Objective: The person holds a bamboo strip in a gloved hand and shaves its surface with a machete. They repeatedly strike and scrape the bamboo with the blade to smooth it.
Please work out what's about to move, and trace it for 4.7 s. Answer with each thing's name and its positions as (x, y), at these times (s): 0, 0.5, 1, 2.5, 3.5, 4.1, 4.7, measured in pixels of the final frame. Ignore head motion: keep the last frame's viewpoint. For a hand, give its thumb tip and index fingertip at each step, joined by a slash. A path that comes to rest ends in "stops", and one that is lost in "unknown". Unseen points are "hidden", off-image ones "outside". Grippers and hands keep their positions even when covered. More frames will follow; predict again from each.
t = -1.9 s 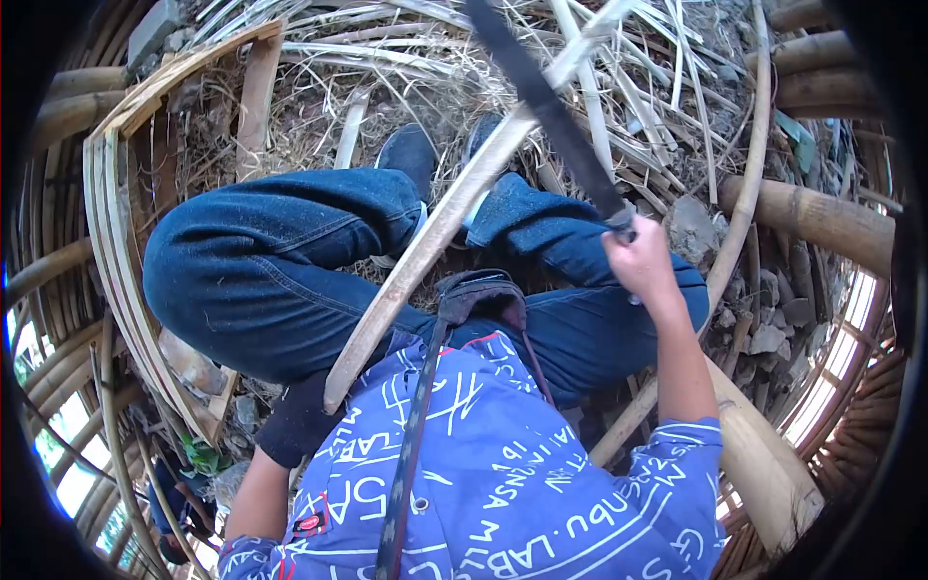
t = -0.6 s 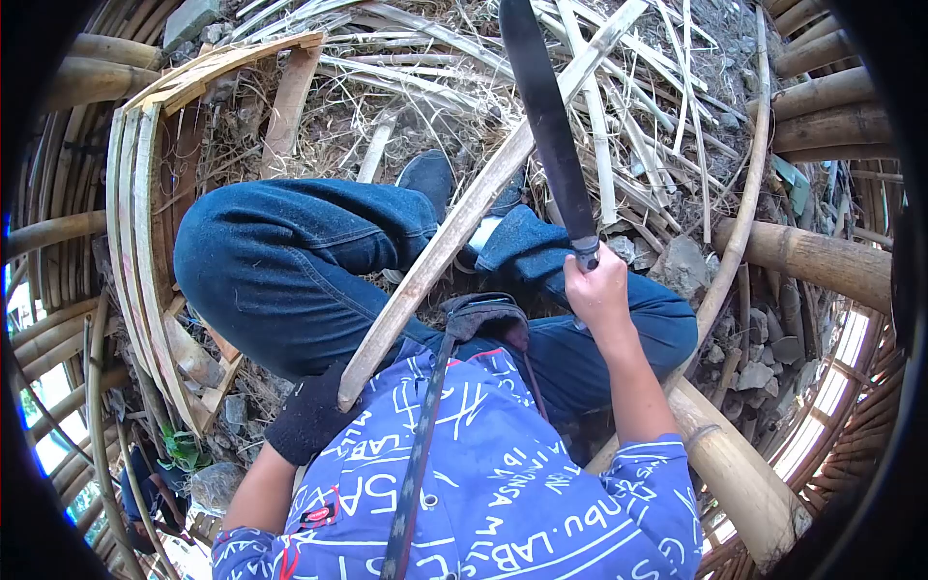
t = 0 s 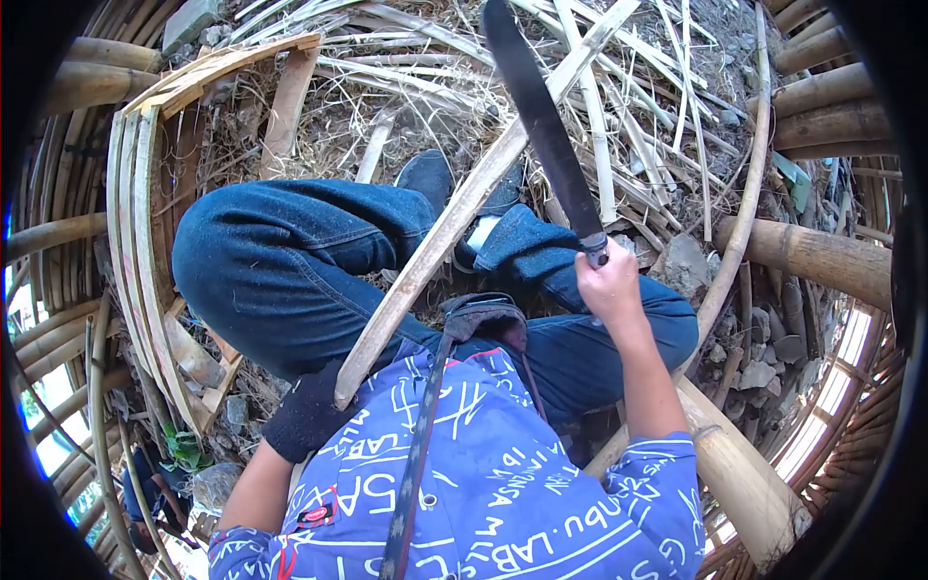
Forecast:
machete with a long dark blade: (552, 149) (556, 149) (575, 134) (634, 158) (569, 182) (567, 196) (601, 216)
long flat bamboo strip: (467, 202) (463, 196) (473, 203) (485, 137) (452, 88) (453, 91) (508, 165)
left hand: (361, 399)/(355, 365) (362, 395)/(354, 368) (364, 396)/(354, 366) (362, 392)/(349, 356) (357, 364)/(334, 355) (358, 364)/(337, 354) (302, 367)/(293, 357)
right hand: (590, 242)/(594, 244) (581, 247)/(584, 248) (587, 241)/(589, 240) (585, 244)/(584, 253) (592, 354)/(591, 343) (597, 366)/(596, 360) (647, 345)/(640, 351)

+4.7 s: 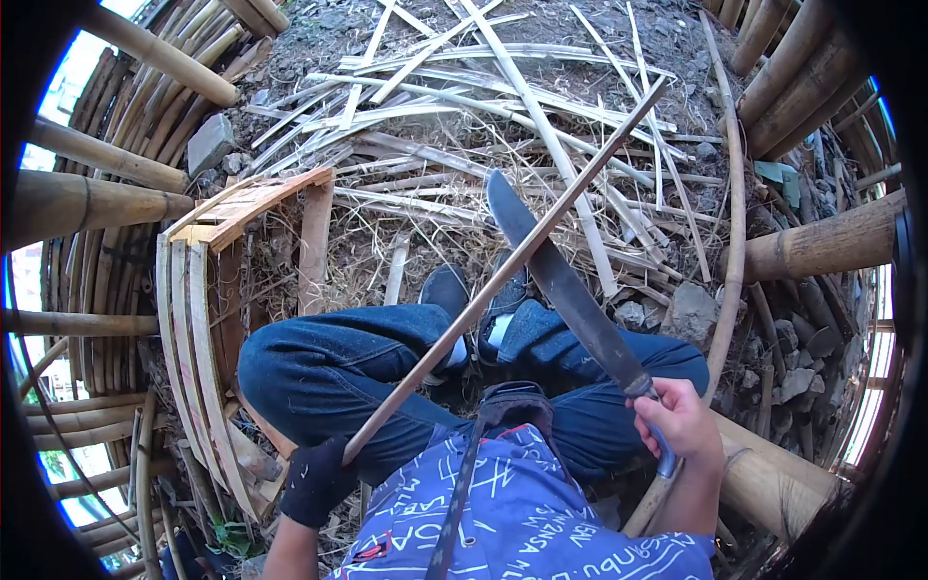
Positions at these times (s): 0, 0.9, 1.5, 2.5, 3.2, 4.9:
machete with a long dark blade: (577, 304) (606, 277) (452, 266) (520, 181) (527, 199) (583, 144)
long flat bamboo strip: (502, 275) (384, 193) (407, 249) (487, 251) (514, 285) hidden
left hand: (356, 455)/(349, 448) (335, 413)/(323, 391) (386, 429)/(379, 385) (402, 453)/(406, 404) (412, 480)/(401, 459) unknown
right hand: (634, 400)/(631, 406) (616, 360)/(613, 363) (525, 382)/(553, 353) (567, 296)/(595, 286) (591, 276)/(615, 269) (599, 189)/(618, 201)

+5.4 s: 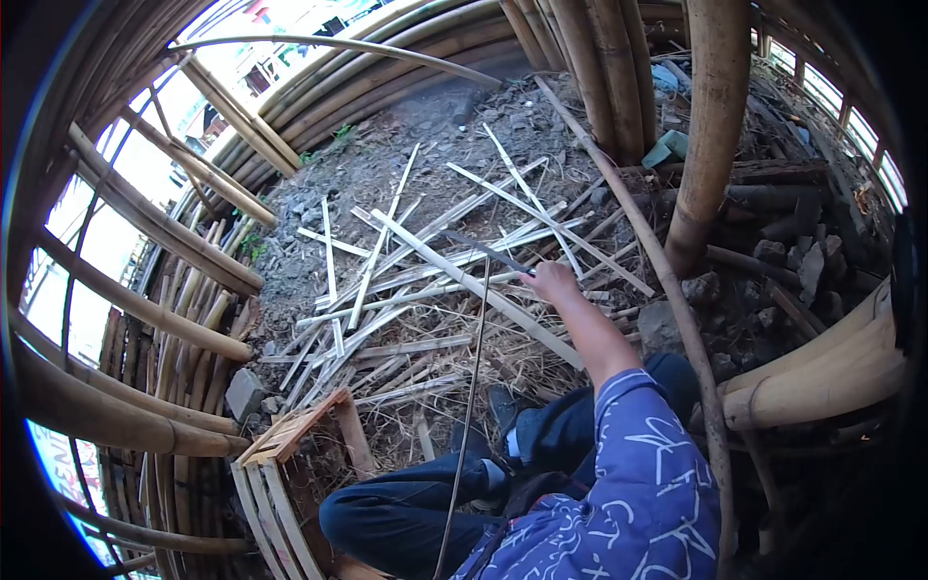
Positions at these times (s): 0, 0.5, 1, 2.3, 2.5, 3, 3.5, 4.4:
machete with a long dark blade: (496, 255) (522, 294) (518, 312) (429, 460) (434, 465) (438, 459) (444, 466) (444, 398)
long flat bamboo strip: hidden hidden (457, 420) (457, 391) (457, 387) (456, 395) (461, 395) (455, 406)
right hand: (518, 273)/(543, 277) (540, 322)/(557, 333) (525, 391)/(536, 393) (507, 441)/(503, 432) (512, 426)/(505, 416) (513, 429)/(507, 418) (517, 429)/(512, 421) (513, 420)/(514, 413)

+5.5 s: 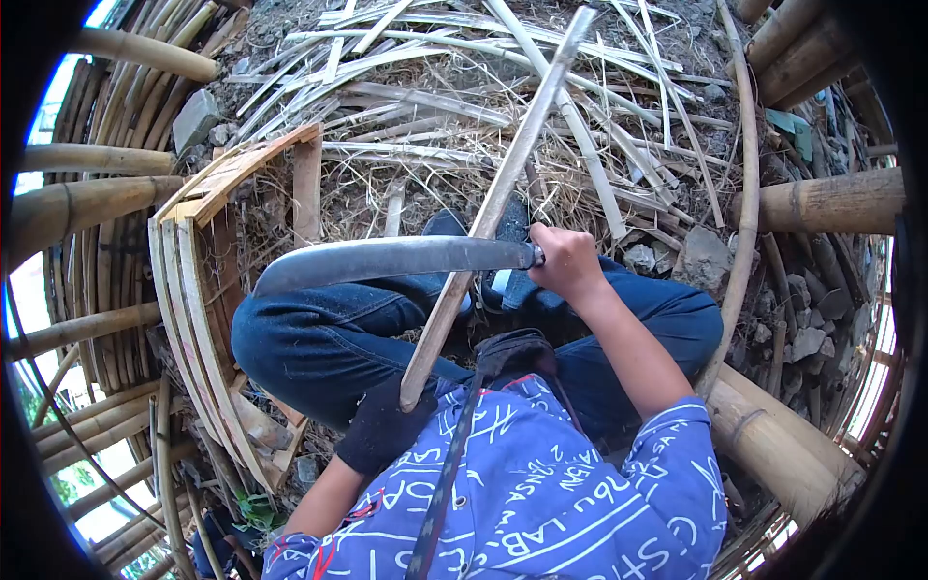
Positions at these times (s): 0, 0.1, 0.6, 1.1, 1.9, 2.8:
machete with a long dark blade: (413, 255) (436, 194) (446, 193) (436, 165) (410, 196) (353, 275)
long flat bamboo strip: (493, 206) (488, 208) (487, 202) (473, 200) (464, 197) (436, 208)
left hand: (435, 401)/(423, 382) (432, 404)/(419, 384) (431, 409)/(415, 396) (425, 416)/(409, 406) (418, 415)/(400, 404) (381, 438)/(379, 436)
right hand: (539, 244)/(541, 236) (547, 223)/(551, 218) (559, 208)/(565, 200) (561, 207)/(567, 199) (551, 217)/(557, 207) (458, 324)/(483, 300)

